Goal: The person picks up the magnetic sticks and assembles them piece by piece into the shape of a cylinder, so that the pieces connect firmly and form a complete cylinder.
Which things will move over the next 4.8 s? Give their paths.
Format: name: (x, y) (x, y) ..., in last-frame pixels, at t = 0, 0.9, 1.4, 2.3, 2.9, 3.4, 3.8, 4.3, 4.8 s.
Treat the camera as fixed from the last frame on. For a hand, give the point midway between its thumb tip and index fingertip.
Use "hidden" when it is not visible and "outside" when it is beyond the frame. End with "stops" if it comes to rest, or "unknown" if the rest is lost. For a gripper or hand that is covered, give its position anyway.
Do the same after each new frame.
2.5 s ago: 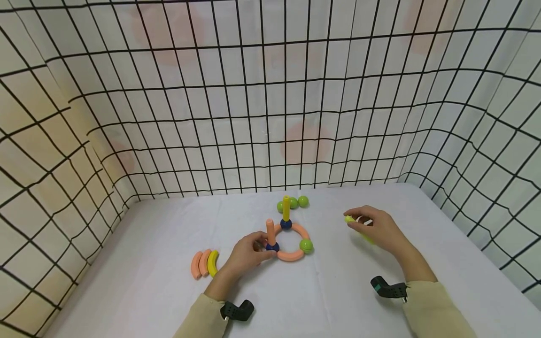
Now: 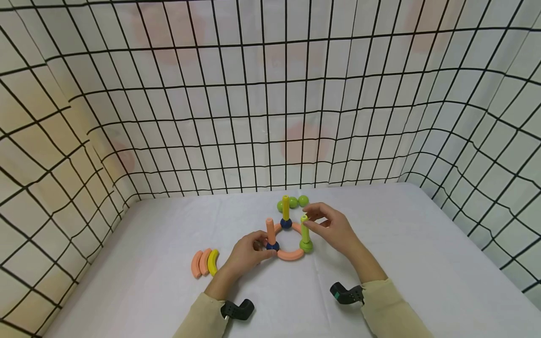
left hand: (279, 246) (279, 246) (278, 245) (275, 243) (275, 227) (281, 205) (285, 201) (287, 205) (285, 209)
right hand: (307, 216) (310, 237) (307, 241) (313, 243) stops

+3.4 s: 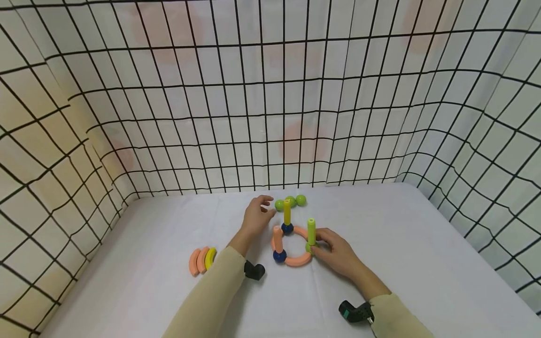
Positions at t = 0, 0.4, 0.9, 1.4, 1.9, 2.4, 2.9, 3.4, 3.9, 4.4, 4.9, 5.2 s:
green magnetic ball: (280, 205) (280, 205) (279, 205) (275, 208) (271, 212) (271, 206) (274, 197) (283, 194) stops
left hand: (278, 204) (282, 200) (285, 204) (283, 208) (279, 210) (278, 205) (281, 195) (290, 193) (292, 194) (292, 194) (291, 197) (289, 199)

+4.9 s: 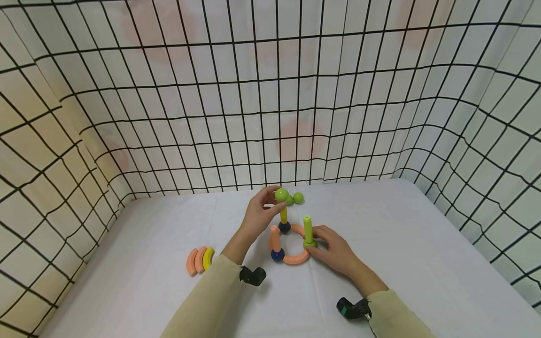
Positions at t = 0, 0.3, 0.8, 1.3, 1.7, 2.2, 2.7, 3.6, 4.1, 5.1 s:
green magnetic ball: (289, 200) (289, 200) (289, 200) (289, 200) (289, 200) (291, 201) (283, 204) (270, 212) (260, 209) (267, 215)
left hand: (288, 195) (286, 197) (279, 199) (284, 199) (288, 197) (288, 199) (290, 205) (275, 210) (266, 207) (273, 214)

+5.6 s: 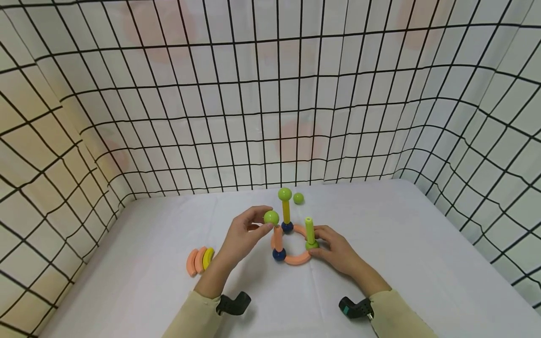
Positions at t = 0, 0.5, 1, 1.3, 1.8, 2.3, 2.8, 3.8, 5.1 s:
left hand: (277, 217) (280, 220) (281, 220) (281, 220) (276, 215) (249, 217) (221, 222) (190, 245) (201, 254)

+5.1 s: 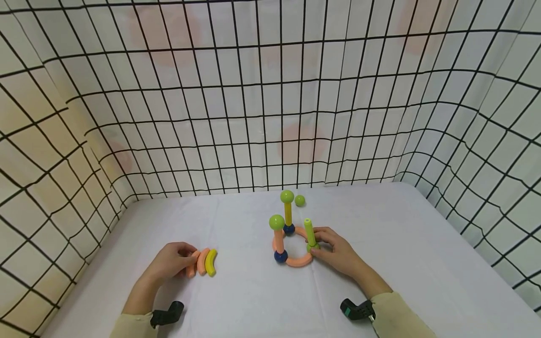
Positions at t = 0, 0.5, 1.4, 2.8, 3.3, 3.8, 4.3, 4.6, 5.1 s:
pink curved magnetic stick: (192, 263) (190, 262) (213, 226) (269, 206) stops
left hand: (203, 255) (201, 253) (223, 217) (276, 199) (280, 200) (277, 200) (268, 213) (272, 229) (284, 246)

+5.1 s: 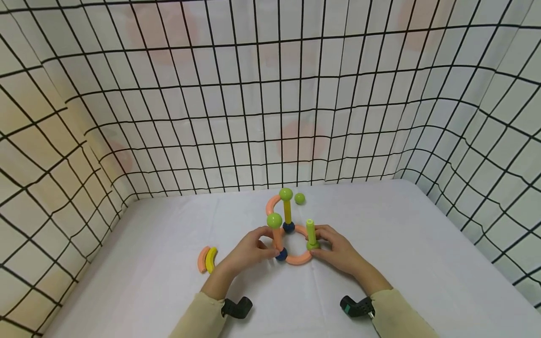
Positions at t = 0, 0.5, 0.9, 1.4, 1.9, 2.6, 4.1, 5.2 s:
light green straight magnetic stick: (311, 232) (311, 232) (308, 234) (304, 234) (295, 236) (287, 234) stops
pink magnetic ring assembly with upright sticks: (294, 244) (294, 244) (292, 244) (288, 243) (282, 239) stops
green magnetic ball: (274, 221) (274, 220) (270, 218) (266, 215) (256, 205) (258, 198) stops
pink curved magnetic stick: (271, 203) (271, 202) (271, 200) (269, 198) (266, 191) (271, 187) stops
left hand: (283, 244) (287, 253) (285, 249) (280, 244) (273, 238) (269, 230) (268, 224) (268, 224)
right hand: (312, 246) (312, 245) (311, 245) (306, 245) (298, 246) (291, 247) (291, 245) (297, 233)

